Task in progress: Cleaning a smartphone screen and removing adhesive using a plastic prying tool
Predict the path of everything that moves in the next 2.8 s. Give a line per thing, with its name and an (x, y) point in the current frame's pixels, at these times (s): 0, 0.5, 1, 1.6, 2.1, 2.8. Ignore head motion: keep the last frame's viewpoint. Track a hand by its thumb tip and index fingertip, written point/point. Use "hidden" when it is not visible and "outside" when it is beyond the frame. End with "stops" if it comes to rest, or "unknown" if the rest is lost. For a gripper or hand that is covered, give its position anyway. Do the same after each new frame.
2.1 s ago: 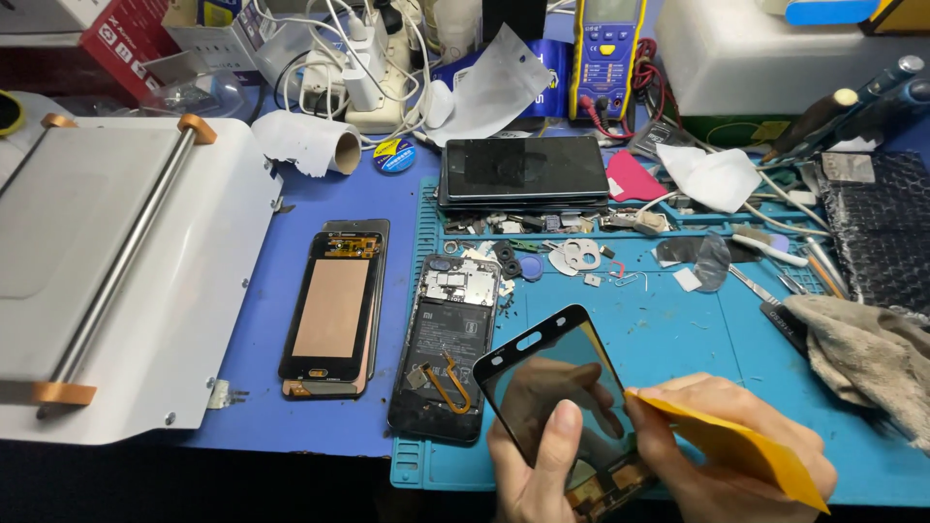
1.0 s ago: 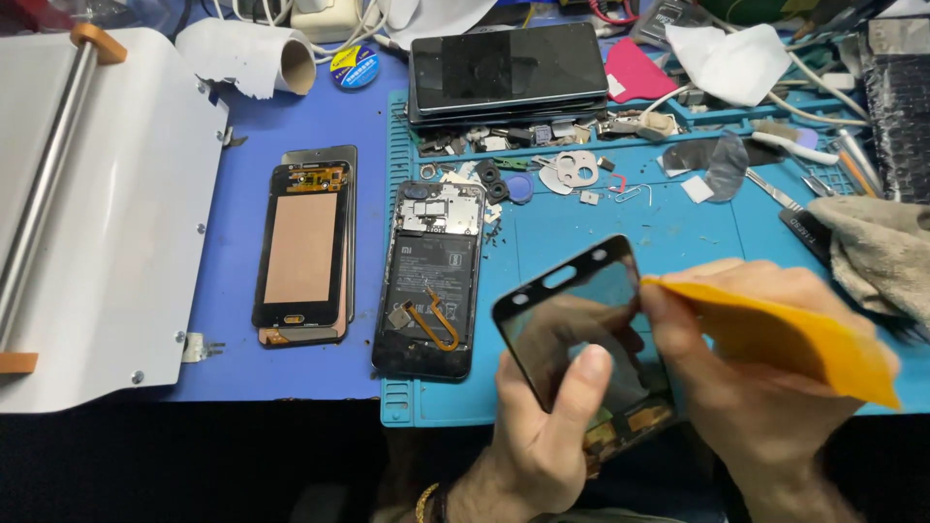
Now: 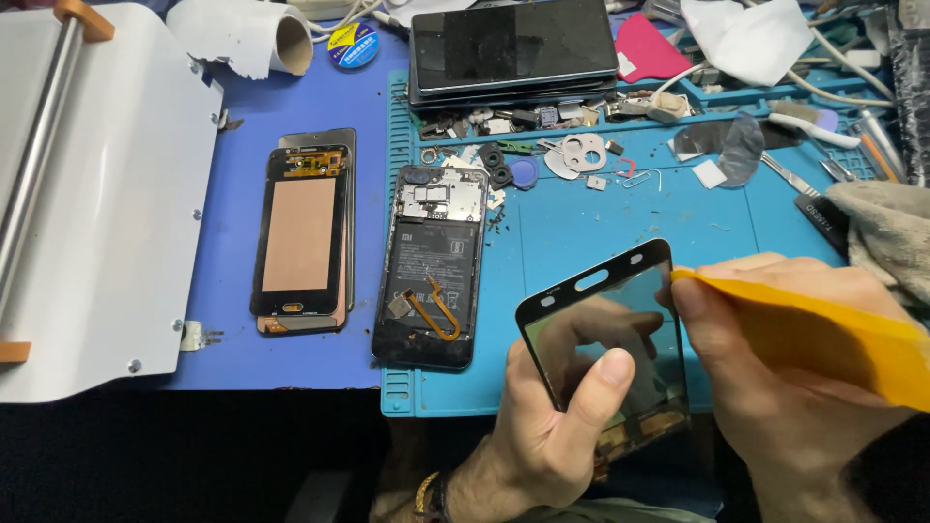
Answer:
transparent phone screen panel with black border: (610, 357) (557, 333) (514, 309) (511, 317) (581, 343) (612, 493)
yellow plastic prying sheet: (821, 334) (804, 451) (777, 411) (778, 405) (825, 358) (814, 472)
left hand: (623, 361)/(646, 336) (561, 332)/(593, 302) (520, 315)/(545, 281) (494, 317)/(515, 281) (591, 351)/(636, 293) (556, 443)/(679, 487)
right hand: (688, 279)/(750, 284) (678, 403)/(688, 401) (644, 357)/(671, 363) (645, 367)/(663, 366) (736, 332)/(745, 332) (756, 452)/(733, 416)

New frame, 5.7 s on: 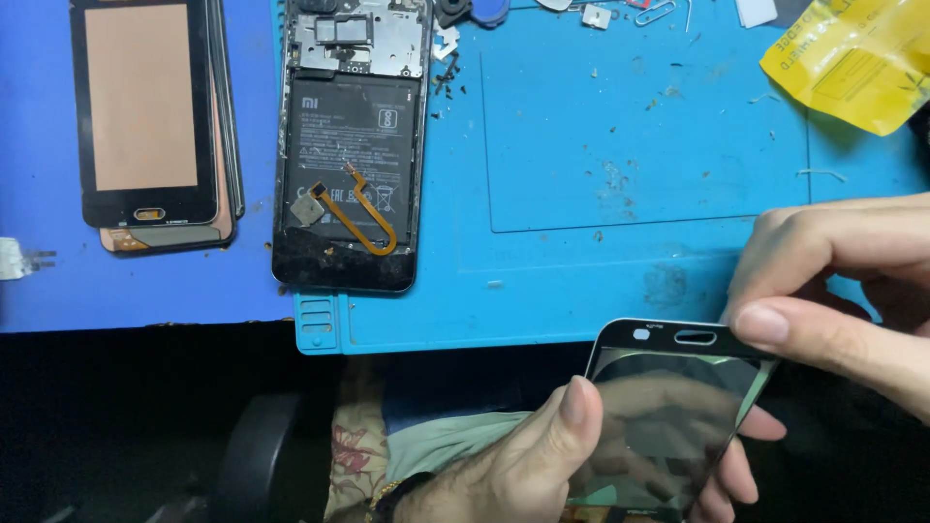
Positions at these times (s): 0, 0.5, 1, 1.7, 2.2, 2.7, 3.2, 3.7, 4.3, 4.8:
transparent phone screen panel with black border: (666, 429) (608, 413) (582, 392) (536, 181) (556, 214) (539, 206) (659, 259) (671, 255) (707, 253) (688, 257)
yellow plastic prying sheet: (850, 61) (850, 61) (850, 61) (850, 61) outside outside stops
left hand: (590, 375)/(715, 408) (530, 316)/(728, 407) (491, 294)/(704, 336) (587, 185)/(624, 72) (611, 209)/(648, 62) (506, 177)/(612, 67) (518, 216)/(617, 75) (649, 220)/(679, 112) (656, 257)/(736, 142) (671, 275)/(728, 165)
right hand: (733, 320)/(758, 348) (780, 232)/(781, 290) (792, 205)/(844, 297) (822, 155)/outside outside (790, 262)/outside (766, 315)/(794, 243) (790, 333)/(783, 279) (823, 292)/(843, 253) (815, 301)/(823, 265)

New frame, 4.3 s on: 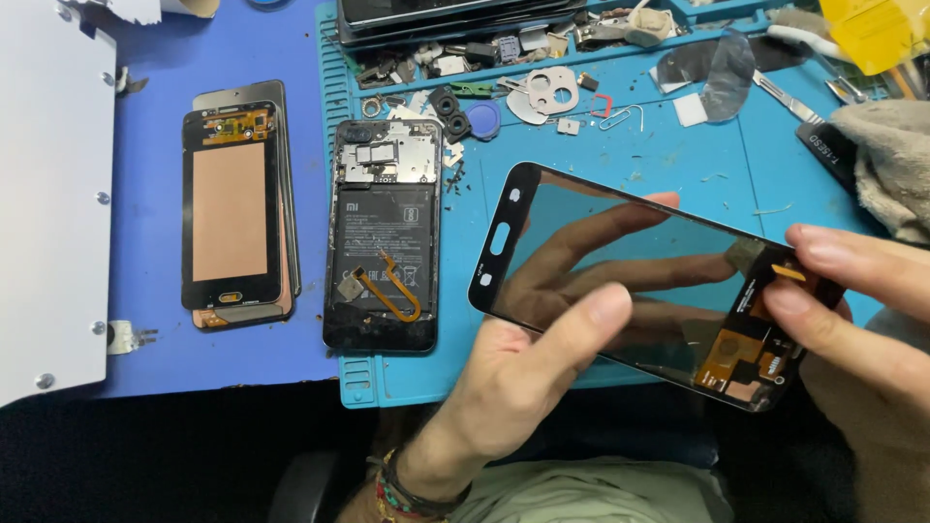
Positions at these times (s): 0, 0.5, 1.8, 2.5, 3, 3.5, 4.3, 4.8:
transparent phone screen panel with black border: (650, 286) (637, 289) (631, 279) (621, 289) (606, 288) stops
beige cleaning cloth: (889, 163) (889, 163) (889, 163) (889, 163) (816, 378) outside outside (829, 472)
left hand: (611, 290)/(666, 210) (625, 303)/(662, 226) (598, 309)/(611, 201) (467, 498)/(476, 388) (501, 418)/(519, 394) outside/(769, 507) outside/(616, 489) (609, 458)/(618, 429)
right hand: (786, 327)/(785, 291) (779, 335)/(770, 301) (756, 325)/(769, 268) (817, 295)/(730, 240) unknown

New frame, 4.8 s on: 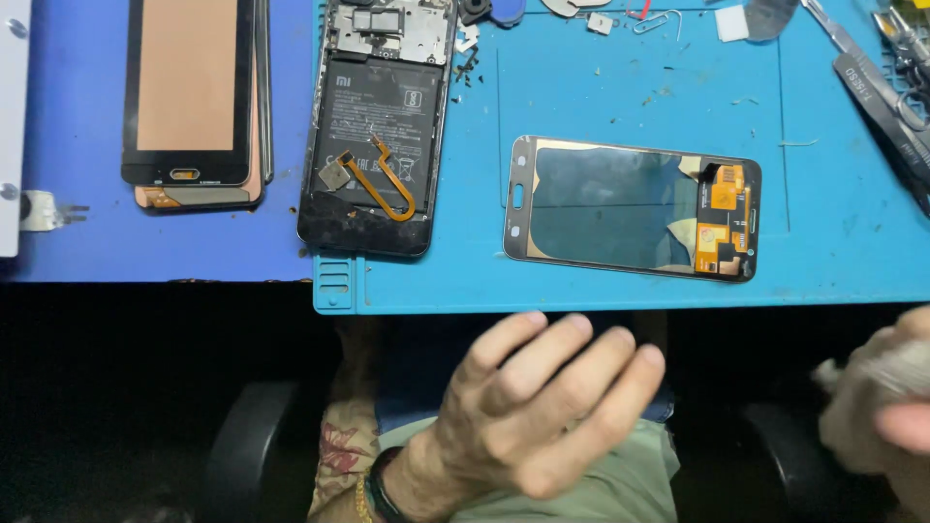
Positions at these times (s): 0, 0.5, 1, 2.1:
beige cleaning cloth: (875, 400) (616, 241) (638, 246) hidden
left hand: (648, 380)/(657, 352) (632, 320)/(639, 290) (642, 311)/(645, 293) (702, 371)/(692, 339)
right hand: (845, 424)/(880, 432) (667, 292)/(626, 237) (684, 293)/(640, 250) (889, 217)/(832, 223)

